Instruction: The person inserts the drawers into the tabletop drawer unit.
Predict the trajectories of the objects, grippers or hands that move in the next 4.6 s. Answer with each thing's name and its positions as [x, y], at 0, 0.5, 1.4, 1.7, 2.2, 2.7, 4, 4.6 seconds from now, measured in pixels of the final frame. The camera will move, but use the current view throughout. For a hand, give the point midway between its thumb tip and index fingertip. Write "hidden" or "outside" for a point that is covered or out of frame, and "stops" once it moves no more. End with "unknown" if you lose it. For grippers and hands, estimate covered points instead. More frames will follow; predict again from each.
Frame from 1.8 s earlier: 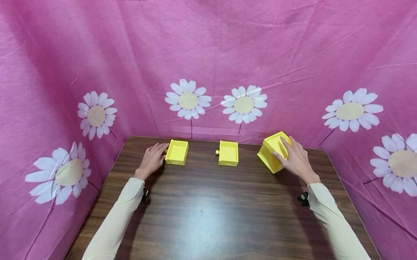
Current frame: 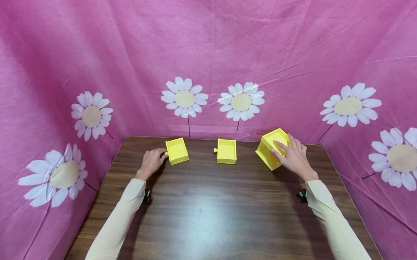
small yellow drawer with knob: [177, 151] [177, 151] [178, 150] [179, 150] [181, 150] [183, 150] [192, 149] [194, 150]
left hand: [169, 154] [170, 154] [171, 153] [171, 153] [174, 152] [176, 152] [185, 152] [187, 152]

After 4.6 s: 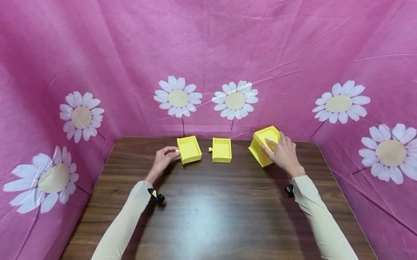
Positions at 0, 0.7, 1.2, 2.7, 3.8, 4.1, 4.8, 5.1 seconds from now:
small yellow drawer with knob: [189, 149] [194, 148] [196, 147] [206, 148] [214, 149] [218, 151] [225, 155] [228, 156]
left hand: [181, 152] [186, 151] [189, 149] [199, 150] [206, 151] [210, 153] [218, 157] [220, 158]

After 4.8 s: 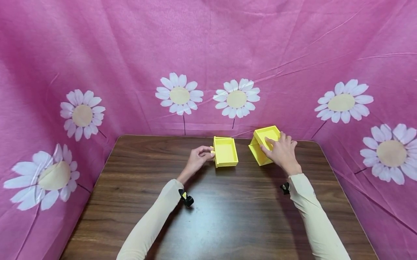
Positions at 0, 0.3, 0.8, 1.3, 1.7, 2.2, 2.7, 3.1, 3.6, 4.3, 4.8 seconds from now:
small yellow drawer with knob: [225, 152] [228, 153] [231, 154] [234, 154] [236, 153] [239, 155] [240, 156] [242, 156] [244, 156] stops
left hand: [218, 153] [220, 154] [223, 155] [227, 155] [228, 155] [231, 156] [233, 157] [235, 157] [237, 157] [241, 157] [241, 156]

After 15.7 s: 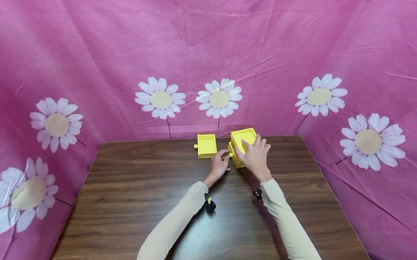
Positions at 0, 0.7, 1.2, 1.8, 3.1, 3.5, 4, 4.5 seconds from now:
left hand: [234, 154] [230, 152] [227, 154] [217, 151] [198, 146] [198, 147] [201, 149] [203, 151]

